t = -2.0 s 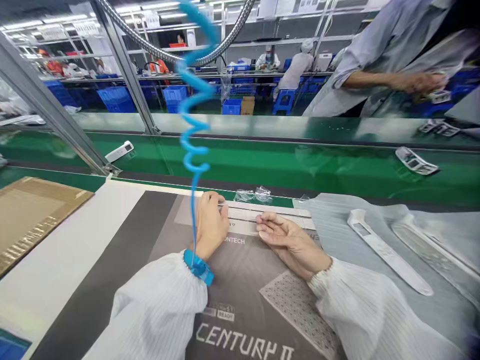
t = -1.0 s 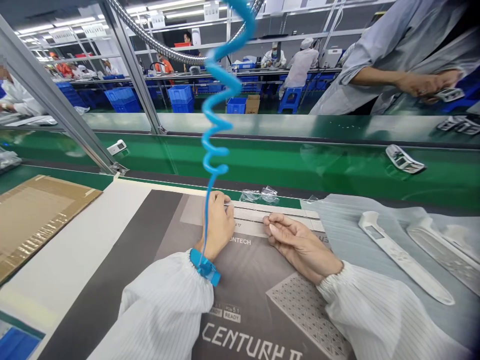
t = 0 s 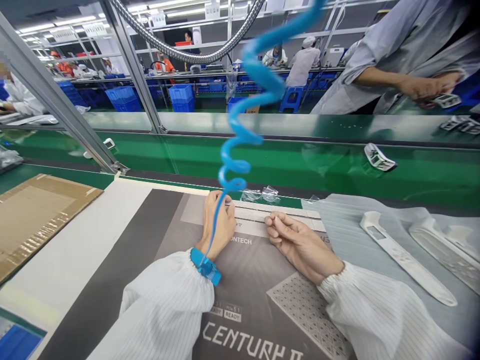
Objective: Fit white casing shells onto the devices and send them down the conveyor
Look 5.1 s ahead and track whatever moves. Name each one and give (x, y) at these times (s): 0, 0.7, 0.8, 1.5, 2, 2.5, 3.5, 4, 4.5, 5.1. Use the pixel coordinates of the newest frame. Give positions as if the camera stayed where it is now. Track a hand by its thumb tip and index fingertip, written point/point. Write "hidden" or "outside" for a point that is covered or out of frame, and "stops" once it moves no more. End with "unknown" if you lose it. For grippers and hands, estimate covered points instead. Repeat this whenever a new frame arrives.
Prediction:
white device body with green circuit board: (379, 158) (379, 158) (379, 158) (379, 158) (329, 157) (258, 197) (217, 179) (224, 191) (269, 202) (278, 212)
white casing shell with window: (406, 257) (406, 257) (406, 257) (406, 257) hidden hidden hidden (346, 227) (270, 207) (287, 217)
left hand: (230, 205)/(232, 203) (230, 200)/(232, 196) (230, 200)/(232, 196) (233, 207)/(237, 209) (229, 206)/(235, 208) (249, 207)/(245, 194) (232, 187)/(229, 189) (229, 182)/(243, 193) (264, 218)/(269, 202) (281, 228)/(268, 202)
right hand: (274, 217)/(270, 221) (215, 284)/(213, 267) (204, 281)/(205, 271) (296, 214)/(285, 201) (326, 161)/(326, 156) (284, 176)/(273, 181) (322, 200)/(302, 196) (357, 203)/(350, 203) (287, 199)/(271, 197) (291, 199)/(269, 203)

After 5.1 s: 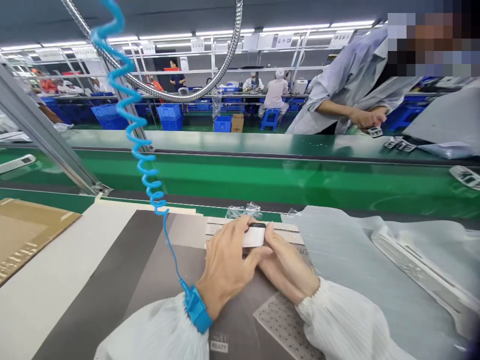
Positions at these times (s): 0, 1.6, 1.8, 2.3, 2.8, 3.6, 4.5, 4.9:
white device body with green circuit board: (249, 236) (171, 169) (169, 170) (96, 161) stops
white casing shell with window: (250, 244) (171, 167) (169, 167) (95, 159) stops
left hand: (262, 246)/(250, 220) (170, 187)/(168, 183) (174, 191)/(174, 188) (241, 238)/(247, 237) (257, 243)/(248, 221) (272, 256)/(267, 237) (256, 252)/(270, 246) (257, 254)/(270, 251)
right hand: (268, 217)/(250, 222) (258, 227)/(256, 218) (258, 228)/(256, 218) (256, 236)/(258, 221) (263, 223)/(246, 218) (251, 240)/(236, 234) (249, 242)/(240, 228) (255, 246)/(246, 227)

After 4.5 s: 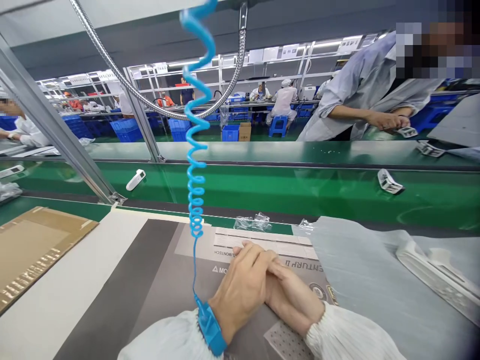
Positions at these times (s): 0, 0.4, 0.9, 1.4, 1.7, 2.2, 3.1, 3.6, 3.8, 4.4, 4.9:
white device body with green circuit board: (389, 182) (389, 182) (389, 182) (389, 182) (389, 182) (389, 182) (389, 182) (389, 182) (389, 182) (389, 182) (279, 177)
left hand: (266, 266)/(280, 261) (267, 269)/(281, 266) (270, 272)/(283, 267) (257, 260)/(270, 248) (281, 282)/(280, 247) (224, 226)/(264, 221) (229, 228)/(266, 223) (273, 273)/(285, 267) (266, 277)/(285, 271) (268, 281)/(288, 276) (241, 249)/(254, 238)
right hand: (258, 256)/(248, 240) (265, 260)/(255, 240) (267, 259)/(255, 240) (271, 244)/(256, 243) (301, 238)/(260, 233) (311, 236)/(262, 230) (298, 236)/(261, 231) (266, 271)/(251, 244) (267, 271)/(252, 242) (270, 274)/(256, 244) (276, 184)/(278, 178)

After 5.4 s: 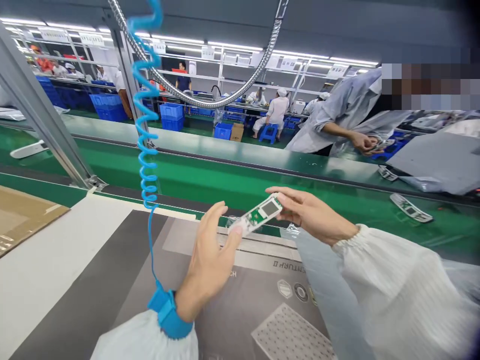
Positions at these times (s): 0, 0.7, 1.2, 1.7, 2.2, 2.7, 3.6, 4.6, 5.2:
white device body with green circuit board: (257, 216) (255, 248) (219, 218) (226, 223) (250, 241) (241, 244) (247, 244) (264, 266) (276, 263)
white casing shell with window: hidden hidden hidden hidden (411, 299) (399, 291) (281, 305) (262, 273) (275, 270)
left hand: (240, 231)/(234, 213) (269, 262)/(262, 262) (241, 235)/(234, 228) (254, 249)/(247, 230) (257, 234)/(256, 242) (259, 238)/(255, 244) (244, 226)/(260, 244) (253, 272)/(255, 253) (279, 280)/(271, 259)
right hand: (275, 193)/(266, 192) (273, 228)/(273, 237) (255, 214)/(257, 222) (342, 248)/(342, 247) (390, 274)/(390, 274) (402, 267)/(398, 271) (307, 320)/(294, 290) (270, 272)/(270, 248) (290, 228)/(273, 236)

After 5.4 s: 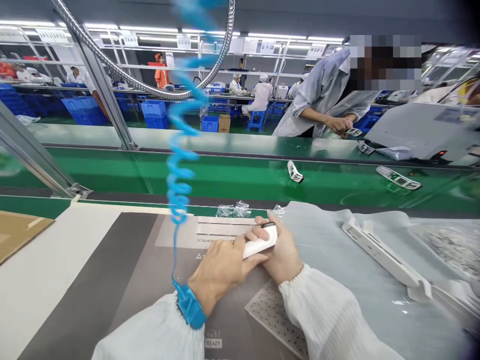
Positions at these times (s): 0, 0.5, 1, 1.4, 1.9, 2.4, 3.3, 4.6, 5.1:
white device body with green circuit board: (257, 241) hidden (268, 214) (193, 171) (104, 168) stops
white casing shell with window: (259, 247) hidden (267, 212) (193, 169) (104, 166) stops
white device body with green circuit board: (295, 172) (295, 172) (295, 172) (295, 172) (295, 172) (217, 172) (205, 221) (222, 225) (214, 225)
white casing shell with window: hidden hidden hidden hidden hidden hidden hidden (385, 263) (358, 248)
white casing shell with window: hidden hidden hidden hidden hidden hidden hidden (361, 258) (341, 240)
left hand: (264, 254)/(247, 245) (258, 244)/(248, 219) (231, 228)/(229, 227) (188, 182)/(185, 175) (203, 221)/(205, 214) (203, 215)/(200, 203) (219, 227)/(223, 225) (224, 216)/(219, 218) (229, 220)/(224, 215)
right hand: (270, 207)/(261, 222) (254, 218)/(240, 225) (260, 212)/(253, 215) (251, 217)/(247, 215) (259, 184)/(261, 181) (241, 173)/(238, 169) (235, 215)/(234, 223) (343, 219)/(340, 223) (336, 209)/(343, 215)

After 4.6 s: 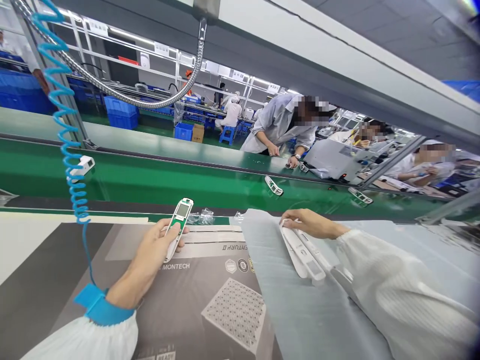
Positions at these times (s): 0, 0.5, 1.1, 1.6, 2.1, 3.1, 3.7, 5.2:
white device body with green circuit board: (177, 227) (170, 227) (172, 229) (170, 224) (178, 220) (218, 238) (217, 235) (216, 229)
white casing shell with window: (307, 255) (293, 246) (292, 231) (205, 258) (194, 252) (210, 250) (208, 249) (216, 239)
white casing shell with window: (294, 253) (283, 240) stops
left hand: (187, 223)/(183, 225) (191, 226)/(188, 221) (190, 226)/(186, 222) (185, 223)/(180, 219) (185, 223)/(181, 219) (204, 250)/(207, 238) (203, 249)/(203, 236) (210, 247)/(216, 235)
right hand: (283, 222)/(282, 226) (280, 215)/(285, 220) (291, 234)/(293, 243) (211, 251)/(210, 249) (200, 258)/(204, 252) (218, 251)/(221, 228) (220, 244)/(219, 227) (229, 228)/(225, 223)

